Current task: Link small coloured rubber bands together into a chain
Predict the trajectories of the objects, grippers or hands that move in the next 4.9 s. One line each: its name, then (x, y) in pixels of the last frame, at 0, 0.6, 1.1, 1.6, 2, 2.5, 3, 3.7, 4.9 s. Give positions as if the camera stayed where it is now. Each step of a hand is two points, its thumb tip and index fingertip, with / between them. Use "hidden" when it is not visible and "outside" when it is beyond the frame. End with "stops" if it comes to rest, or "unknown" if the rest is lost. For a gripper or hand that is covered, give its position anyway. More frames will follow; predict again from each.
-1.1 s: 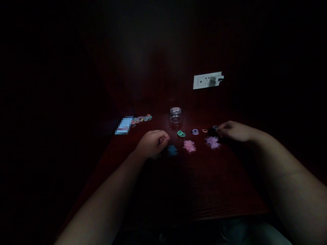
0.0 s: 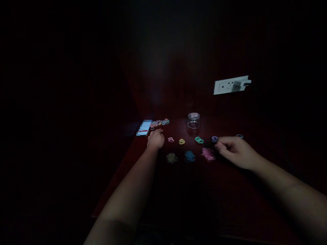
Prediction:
left hand: (161, 134)/(163, 131) (164, 128)/(164, 126) (161, 126)/(163, 124) (162, 128)/(162, 123) (162, 126)/(162, 123) (163, 125)/(163, 125) (164, 126)/(163, 126) (165, 124)/(163, 122) (206, 147)/(202, 144)
right hand: (214, 148)/(227, 152) (214, 146)/(227, 152) (214, 147)/(227, 152) (214, 146)/(226, 152) (214, 147)/(226, 152) (214, 147)/(225, 153) (214, 147)/(226, 153) (214, 147)/(226, 153) (204, 148)/(202, 144)

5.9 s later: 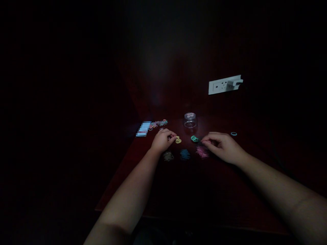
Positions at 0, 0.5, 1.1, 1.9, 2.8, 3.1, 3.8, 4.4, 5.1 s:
thin blue rubber band: hidden hidden hidden hidden hidden hidden (160, 123) (198, 141) (199, 145)
left hand: (176, 137)/(176, 136) (177, 140)/(178, 137) (181, 143)/(180, 139) (179, 142)/(182, 138) (158, 128)/(158, 130) (159, 129)/(158, 131) (163, 127)/(163, 128) (194, 144)/(193, 145) (196, 146)/(197, 145)

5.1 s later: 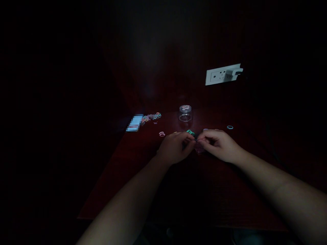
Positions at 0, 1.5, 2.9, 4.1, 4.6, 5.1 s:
thin blue rubber band: (197, 141) (197, 142) (197, 145) (177, 145) stops
left hand: (194, 142)/(194, 140) (195, 144)/(195, 142) (194, 147)/(193, 147) (176, 147)/(177, 148) (177, 149)/(178, 148) (177, 144)/(178, 145)

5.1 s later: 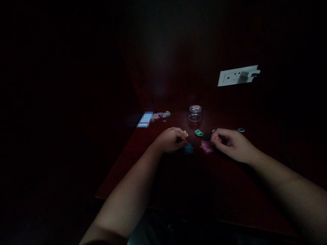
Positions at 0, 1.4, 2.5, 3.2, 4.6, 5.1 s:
thin lilac rubber band: hidden hidden (166, 122) (207, 142) stops
left hand: (186, 142)/(186, 143) (165, 125)/(167, 121) (165, 123)/(166, 122) (207, 141)/(208, 140) (202, 140)/(203, 142) (201, 140)/(201, 142)
right hand: (211, 143)/(214, 145) (213, 139)/(216, 142) (214, 138)/(217, 142) (208, 141)/(204, 135) (209, 141)/(208, 143) (210, 142)/(209, 141)

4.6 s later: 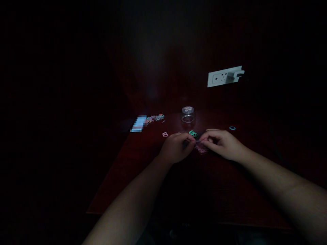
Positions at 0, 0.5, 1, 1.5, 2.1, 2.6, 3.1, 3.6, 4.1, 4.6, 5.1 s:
left hand: (194, 142)/(195, 143) (193, 142)/(193, 144) (194, 144)/(194, 144) (197, 146)/(198, 141) (195, 146)/(195, 146) (195, 148)/(195, 147) (195, 151)/(194, 150) (198, 146)/(198, 144) (195, 146)/(195, 146) (193, 145)/(193, 147) (192, 145)/(192, 146)
right hand: (201, 142)/(200, 144) (202, 143)/(201, 142) (202, 143)/(203, 145) (202, 144)/(204, 146) (201, 146)/(204, 148) (201, 146)/(204, 148) (203, 144)/(206, 147) (201, 144)/(203, 148) (202, 142)/(204, 147) (202, 144)/(205, 148) (204, 142)/(209, 146)

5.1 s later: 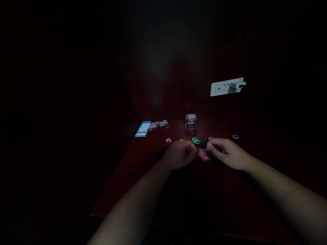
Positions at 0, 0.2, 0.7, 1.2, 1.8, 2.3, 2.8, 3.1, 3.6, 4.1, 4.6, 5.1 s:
thin pale blue rubber band: hidden hidden hidden hidden hidden hidden hidden (163, 128) (190, 136) (202, 146) stops
left hand: (195, 152)/(195, 153) (197, 152)/(196, 152) (197, 154)/(197, 154) (196, 152)/(195, 154) (172, 134)/(172, 137) (161, 133)/(163, 131) (165, 131)/(167, 128) (164, 129)/(164, 126) (186, 138)/(189, 138) (198, 148)/(201, 147) (198, 149)/(198, 145) (197, 149)/(197, 149)
right hand: (207, 149)/(212, 154) (208, 149)/(212, 154) (206, 152)/(209, 155) (209, 150)/(208, 153) (216, 137)/(213, 139) (218, 135)/(213, 137) (222, 132)/(217, 134) (237, 123)/(230, 123) (213, 140)/(210, 139) (204, 146)/(204, 149) (206, 147)/(207, 150) (205, 149)/(206, 150)

